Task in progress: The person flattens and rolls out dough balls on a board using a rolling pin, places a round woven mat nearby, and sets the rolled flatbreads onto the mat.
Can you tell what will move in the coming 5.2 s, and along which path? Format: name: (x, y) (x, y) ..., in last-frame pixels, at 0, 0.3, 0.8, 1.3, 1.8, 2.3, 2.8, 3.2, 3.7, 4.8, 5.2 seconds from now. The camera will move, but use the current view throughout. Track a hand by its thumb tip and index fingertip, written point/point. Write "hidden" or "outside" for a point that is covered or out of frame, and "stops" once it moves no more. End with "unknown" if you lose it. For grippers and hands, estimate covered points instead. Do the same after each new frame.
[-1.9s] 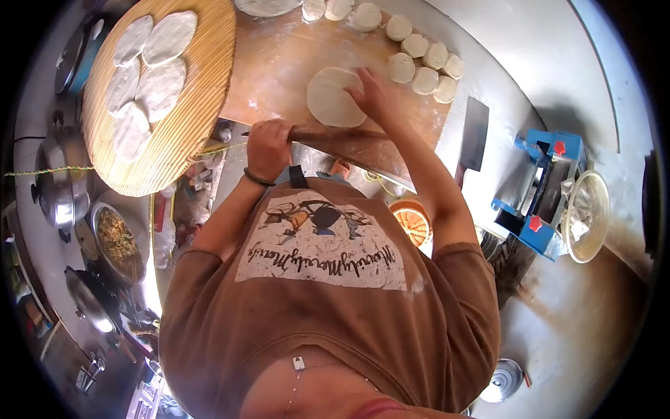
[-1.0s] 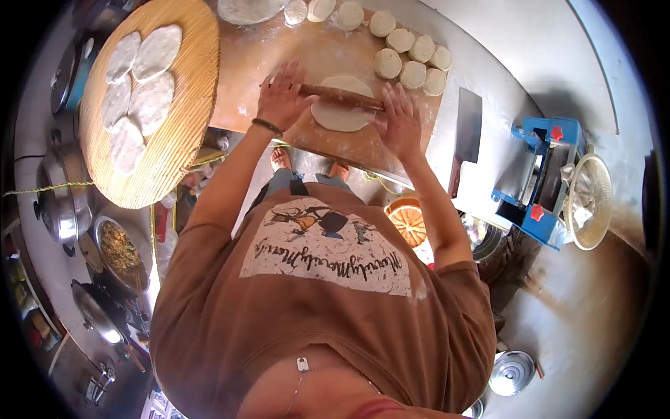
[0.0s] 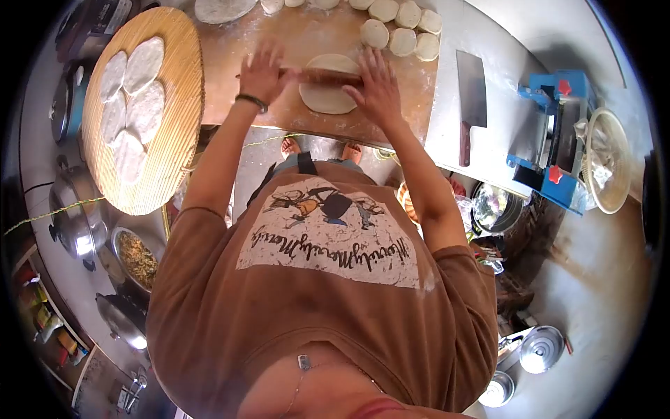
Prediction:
wooden rolling pin: (319, 76) (315, 121) (256, 99) (257, 82) (259, 83) (271, 80) (267, 75) (265, 101) (247, 86) (250, 66) (252, 65)
flat round dough sheet: (330, 84) (330, 84) (327, 87) (248, 64) (165, 137) stops
round piece of dough: (375, 35) (375, 35) (375, 35) (375, 35) (375, 35) (375, 35) (371, 28) (348, 31) (323, 36) (372, 51) (349, 82)
left hand: (291, 79)/(282, 50) (273, 127)/(274, 110) (235, 133)/(223, 122) (255, 108)/(242, 99) (257, 104)/(248, 86) (252, 109)/(246, 94) (248, 111)/(237, 98) (246, 134)/(235, 121) (235, 129)/(220, 122) (241, 104)/(223, 97) (241, 105)/(222, 98)
right hand: (348, 98)/(363, 63) (365, 115)/(370, 106) (332, 79)/(342, 68) (240, 58)/(238, 43) (151, 98)/(148, 94) (314, 68)/(314, 67) (352, 31)/(354, 32) (230, 7)/(228, 2) (315, 34)/(309, 30) (359, 52)/(371, 41) (343, 89)/(352, 73)

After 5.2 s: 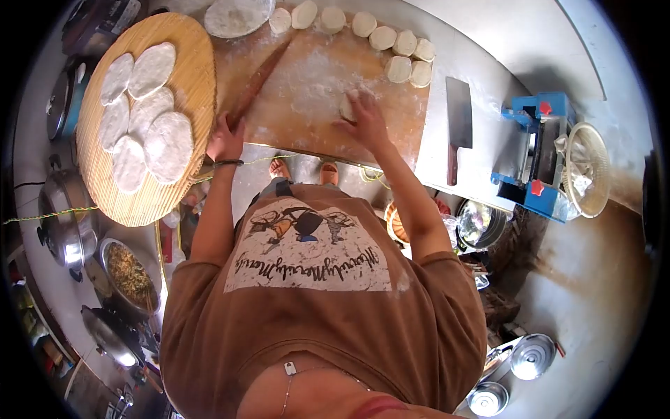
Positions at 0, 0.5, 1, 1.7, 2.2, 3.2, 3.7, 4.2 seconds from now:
wooden rolling pin: (256, 84) (256, 86) (257, 85) (333, 94) (329, 99) (318, 87) (329, 118) (324, 112)
round piece of dough: (350, 106) (344, 97) (340, 95) (329, 105) stops
left hand: (244, 123)/(224, 114) (245, 121)/(226, 114) (244, 121)/(225, 113) (306, 90)/(294, 66) (307, 95)/(294, 68) (291, 76)/(272, 51) (301, 138)/(291, 106) (299, 122)/(282, 93)
right hand: (344, 112)/(354, 97) (324, 123)/(330, 91) (329, 108)/(334, 82) (357, 103)/(368, 70) (361, 116)/(368, 85) (347, 100)/(354, 67) (360, 141)/(363, 103) (357, 125)/(359, 93)

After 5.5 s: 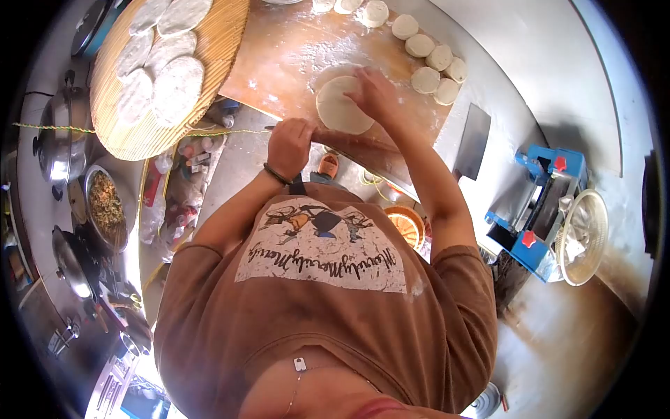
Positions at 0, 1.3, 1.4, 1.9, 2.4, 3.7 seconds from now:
wooden rolling pin: (340, 139) (320, 155) (315, 152) (341, 94) (346, 83) (346, 123)
round piece of dough: (345, 105) (303, 87) (317, 90) (348, 95) stops
left hand: (308, 137)/(314, 125) (289, 152)/(294, 140) (283, 151)/(287, 138) (309, 102)/(311, 80) (312, 79)/(311, 48) (316, 169)/(302, 129)
right hand: (347, 93)/(355, 71) (306, 93)/(298, 70) (319, 111)/(311, 85) (378, 108)/(387, 83) (374, 108)/(390, 76) (384, 133)/(389, 101)

